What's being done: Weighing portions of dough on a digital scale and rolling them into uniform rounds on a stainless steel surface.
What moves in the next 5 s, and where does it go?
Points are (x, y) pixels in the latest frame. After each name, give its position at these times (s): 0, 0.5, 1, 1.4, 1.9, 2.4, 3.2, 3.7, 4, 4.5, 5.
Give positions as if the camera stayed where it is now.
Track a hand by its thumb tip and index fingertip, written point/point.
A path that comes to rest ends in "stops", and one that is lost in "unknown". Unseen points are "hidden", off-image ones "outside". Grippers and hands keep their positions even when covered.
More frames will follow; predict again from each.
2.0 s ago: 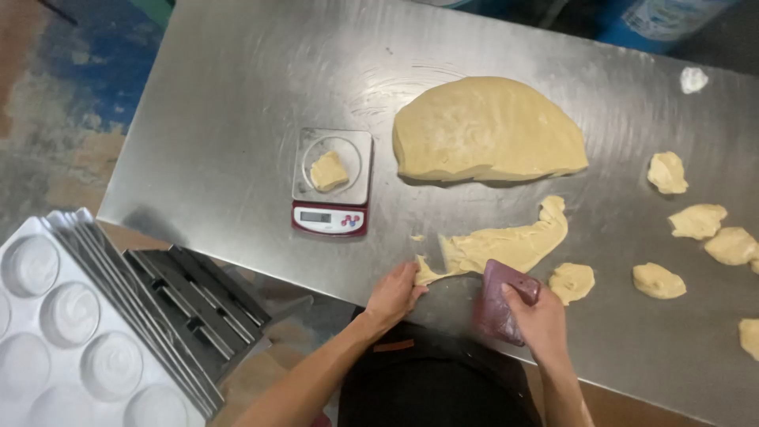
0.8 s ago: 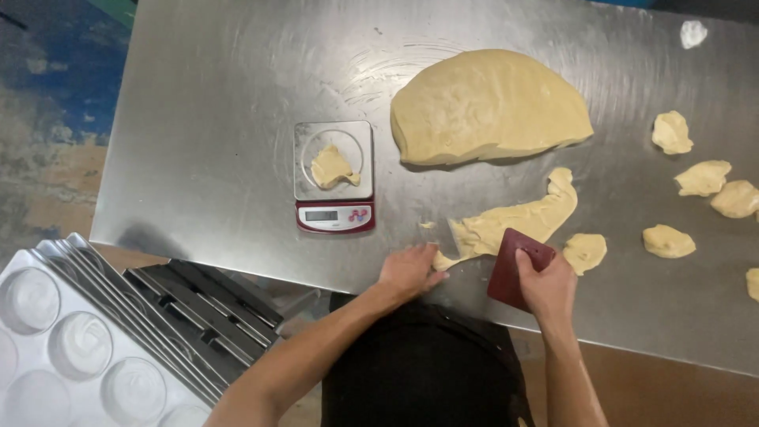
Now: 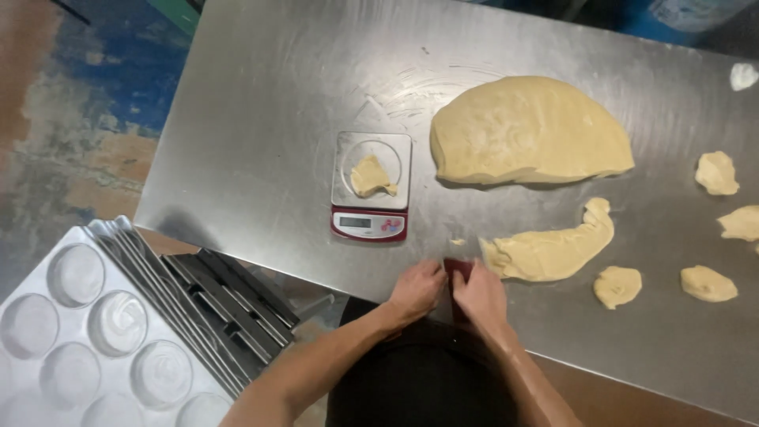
maroon plastic dough scraper: (458, 285) (476, 274) (471, 316) (445, 289) (451, 281) (475, 288) (462, 279) (501, 247) stops
red digital kitchen scale: (371, 187) (371, 187) (371, 187) (371, 187) (371, 187) (371, 187) (371, 187) (358, 204) (365, 202) stops
small yellow dough portion: (370, 177) (370, 177) (370, 177) (370, 177) (370, 177) (370, 177) (357, 171) (336, 180) (318, 165) (592, 309) outside
tiny dough scrap: (455, 267) (445, 251) (451, 278) (449, 279) (446, 281) stops
left hand: (443, 284)/(441, 280) (398, 199)/(390, 179) (440, 280)/(440, 273) (426, 282)/(430, 277) (362, 162)/(359, 151) (336, 129)/(334, 131) (390, 192)/(361, 147) (332, 153)/(336, 152) (320, 141)/(328, 142) (594, 283)/(585, 205) (534, 252)/(527, 206)
right hand: (455, 278)/(468, 275) (475, 259)/(489, 260) (476, 300)/(495, 300) (450, 271)/(462, 271) (452, 263)/(465, 265) (479, 273)/(490, 276) (466, 262)/(484, 260) (509, 246)/(555, 233) (499, 280)/(518, 269) (590, 323)/(596, 299) outside

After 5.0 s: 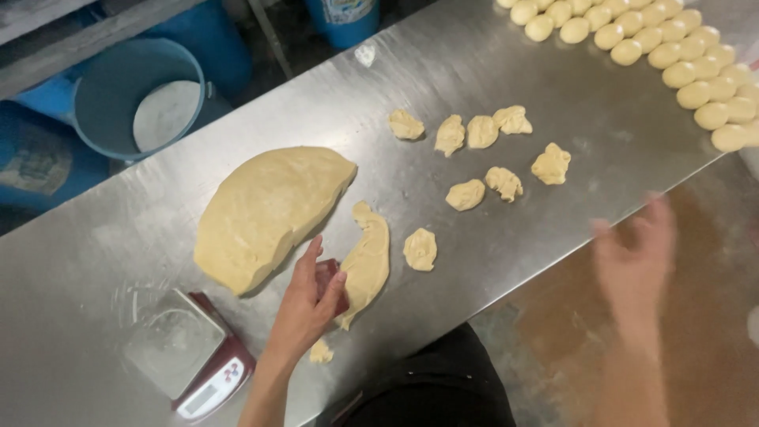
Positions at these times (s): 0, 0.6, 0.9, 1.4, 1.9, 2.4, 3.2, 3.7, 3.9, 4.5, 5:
maroon plastic dough scraper: (330, 282) (330, 282) (330, 282) (330, 282) (330, 282) (330, 282) (330, 282) (330, 282) (330, 282) (322, 290) (372, 295)
left hand: (343, 278)/(318, 243) (293, 364)/(286, 328) (271, 388)/(262, 357) (306, 372)/(300, 341) (313, 364)/(304, 334) (339, 351)/(333, 322) (348, 333)/(344, 304) (354, 331)/(348, 308) (339, 342)/(336, 322) (315, 370)/(309, 356) (308, 351)/(308, 334)
right hand: (596, 230)/(651, 197) (651, 250)/(674, 213) unknown

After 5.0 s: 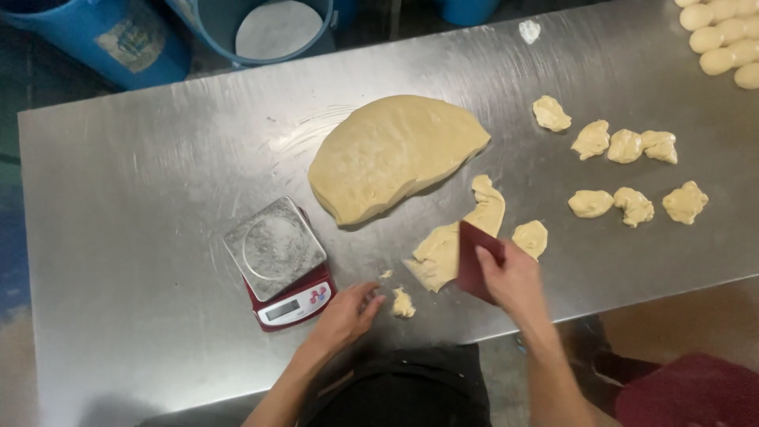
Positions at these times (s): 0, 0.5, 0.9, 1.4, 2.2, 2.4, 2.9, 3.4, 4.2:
maroon plastic dough scraper: (478, 261) (482, 283) (403, 228) (418, 253) (478, 284) (476, 302) (444, 308) (437, 291) (437, 291)
small yellow dough portion: hidden hidden (415, 287) (406, 268) (291, 242) stops
tiny dough scrap: (402, 304) hidden hidden hidden (405, 303) (416, 298) (419, 297) (398, 312) (398, 312)
left hand: (385, 300)/(382, 285) (438, 265)/(435, 250) (418, 305)/(408, 278) (410, 284)/(407, 269) (409, 314)/(399, 294) (413, 307)/(410, 294) (418, 306)/(412, 297) (247, 263)/(223, 257) (256, 268)/(251, 267)
right hand: (477, 248)/(484, 243) (478, 275)/(484, 262) (410, 243)/(411, 239) (422, 265)/(420, 255) (471, 274)/(481, 268) (470, 295)/(479, 288) (441, 302)/(446, 290) (387, 247)/(402, 215) (325, 272)/(335, 261)

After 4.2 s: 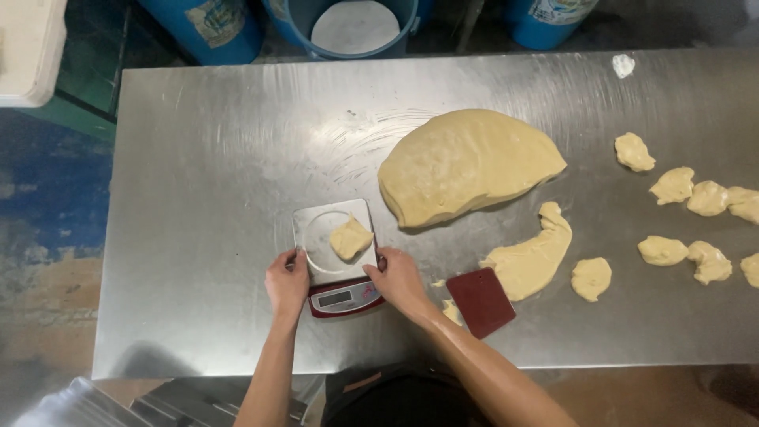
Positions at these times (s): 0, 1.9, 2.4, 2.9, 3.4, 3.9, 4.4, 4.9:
maroon plastic dough scraper: (480, 301) (480, 301) (480, 301) (457, 296) (469, 303) (520, 294) (497, 314) (494, 317)
red digital kitchen scale: (339, 259) (347, 272) stops
tiny dough scrap: (451, 312) (451, 312) (451, 312) (451, 312) (451, 312) (451, 312) (451, 312) (431, 332)
left hand: (300, 250)/(294, 249) (455, 292)/(450, 266) (418, 284)/(415, 265) (482, 355)/(480, 332) outside/(554, 422) (495, 387)/(500, 351) (454, 364)/(451, 338) (431, 342)/(431, 317)

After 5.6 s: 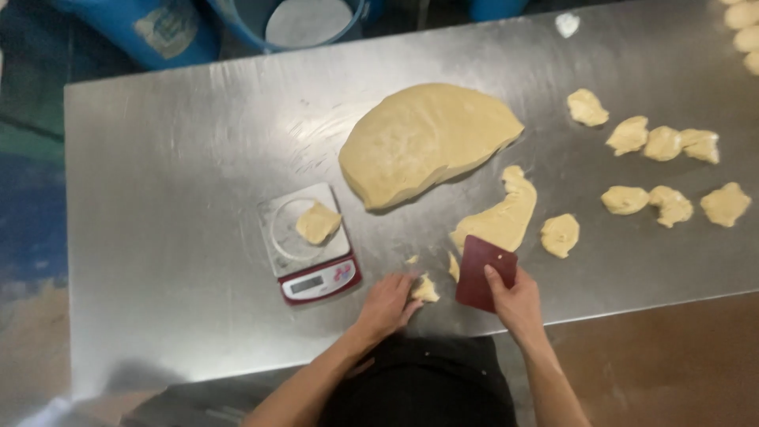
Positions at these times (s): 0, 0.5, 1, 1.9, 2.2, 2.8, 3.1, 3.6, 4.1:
maroon plastic dough scraper: (485, 274) (458, 301) (423, 284) (478, 297) (451, 316) (421, 296) (421, 300) (500, 276) (516, 320)
left hand: (420, 302)/(416, 282) (422, 300)/(416, 295) (329, 229)/(322, 215) (407, 305)/(403, 288) (409, 308)/(405, 303) (401, 293)/(398, 283) (320, 230)/(306, 216) (446, 266)/(440, 234) (403, 233)/(374, 195)
right hand: (489, 269)/(492, 265) (458, 292)/(468, 280) (422, 276)/(435, 260) (478, 291)/(488, 282) (453, 307)/(464, 297) (420, 285)/(430, 273) (422, 288)/(430, 276) (504, 266)/(512, 260) (518, 308)/(528, 304)

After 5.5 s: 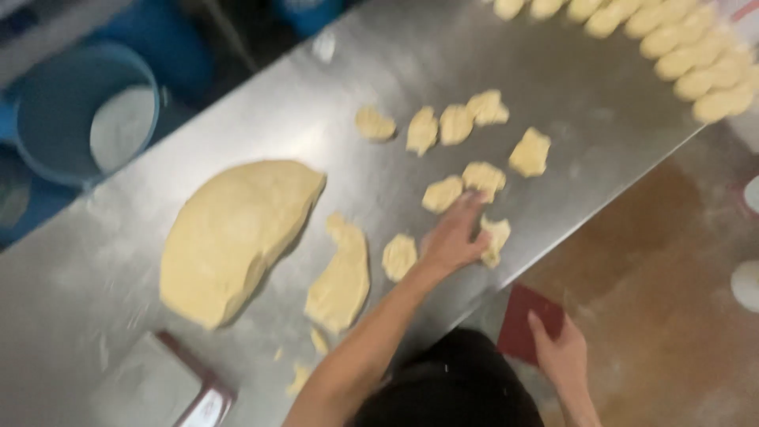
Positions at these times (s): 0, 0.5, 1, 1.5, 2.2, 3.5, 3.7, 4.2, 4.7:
maroon plastic dough scraper: (529, 325) (365, 277) (299, 266) (312, 273) (309, 313) (337, 321) (333, 324) (382, 308) (383, 321)
small yellow dough portion: (493, 240) (457, 253) stops
small yellow dough portion: hidden hidden (226, 367) outside outside stops
long strip of dough: (342, 278) (318, 265) (297, 282) stops
tiny dough scrap: (299, 380) (299, 380) (299, 380) (299, 380) (294, 337) (302, 343) hidden hidden hidden
left hand: (491, 232)/(476, 180) (323, 286)/(305, 271) (304, 320)/(271, 300) (174, 354)/(139, 342) (308, 338)/(303, 336) (321, 339)/(316, 334) (221, 343)/(197, 337) (328, 322)/(318, 310) (221, 350)/(215, 345)
right hand: (531, 302)/(539, 293) (364, 277)/(364, 256) (292, 269)/(299, 259) (302, 275)/(314, 264) (305, 316)/(312, 303) (328, 321)/(340, 310) (320, 320)/(328, 306) (370, 305)/(379, 290) (370, 317)/(381, 303)

